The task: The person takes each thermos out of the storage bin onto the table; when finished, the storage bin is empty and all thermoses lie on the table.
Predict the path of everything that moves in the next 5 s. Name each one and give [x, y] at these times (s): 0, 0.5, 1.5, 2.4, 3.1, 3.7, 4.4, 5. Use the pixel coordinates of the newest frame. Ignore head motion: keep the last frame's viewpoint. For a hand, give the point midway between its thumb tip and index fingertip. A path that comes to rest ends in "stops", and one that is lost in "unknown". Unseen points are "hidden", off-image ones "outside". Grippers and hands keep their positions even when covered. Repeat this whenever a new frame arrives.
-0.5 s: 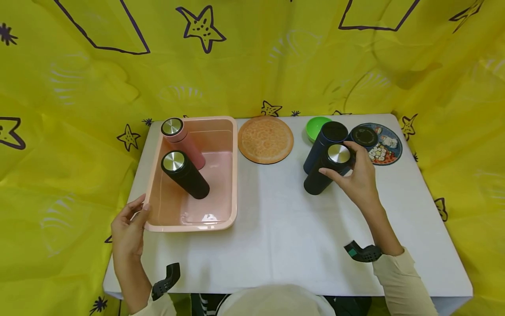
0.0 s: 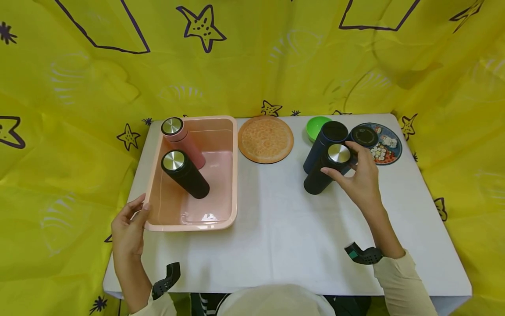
black thermos with silver lid: [187, 175] [187, 175] [187, 175] [187, 175] [186, 174] [186, 173] [182, 172] [178, 161]
right hand: [340, 157] [347, 150] [233, 122] [178, 158] [179, 169] [180, 168] [175, 164] [169, 149]

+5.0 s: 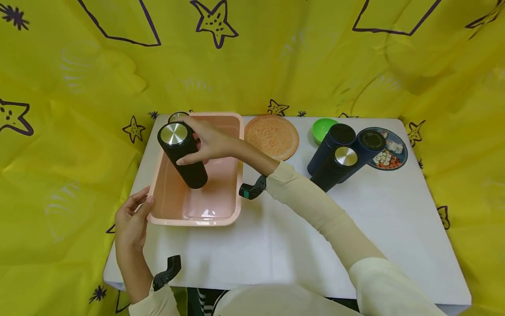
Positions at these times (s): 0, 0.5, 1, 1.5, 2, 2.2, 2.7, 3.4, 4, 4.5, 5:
black thermos with silver lid: [185, 156] [185, 138] [215, 121] [263, 128] [297, 149] [305, 158] [329, 186] [373, 192] [374, 179] [363, 181] [361, 180]
right hand: [177, 144] [177, 118] [211, 97] [267, 104] [302, 131] [308, 141] [337, 174] [387, 181] [391, 170] [379, 171] [375, 170]

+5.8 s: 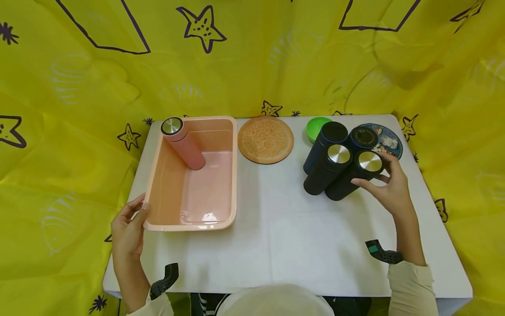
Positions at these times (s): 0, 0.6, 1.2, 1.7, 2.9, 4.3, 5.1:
right hand: [371, 166] [374, 167] [394, 150] [375, 120] [208, 130] [177, 131] [177, 131]

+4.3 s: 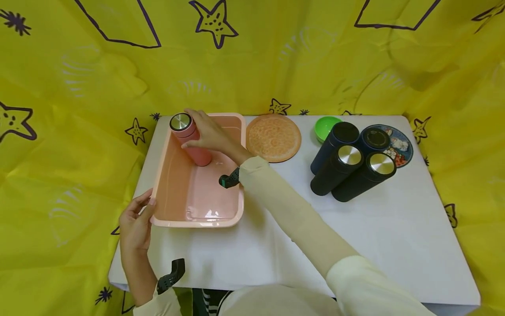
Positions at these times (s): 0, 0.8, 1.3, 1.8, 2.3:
pink thermos: [191, 140] [191, 140] [188, 139] [182, 121] [194, 100]
right hand: [186, 128] [185, 127] [183, 124] [178, 102] [190, 76]

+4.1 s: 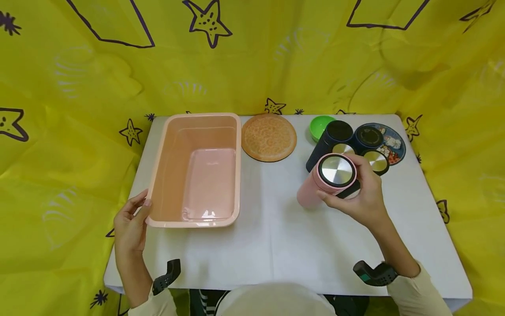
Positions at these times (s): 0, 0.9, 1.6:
pink thermos: [324, 183] [331, 191] [329, 189]
right hand: [336, 177] [344, 188] [341, 185]

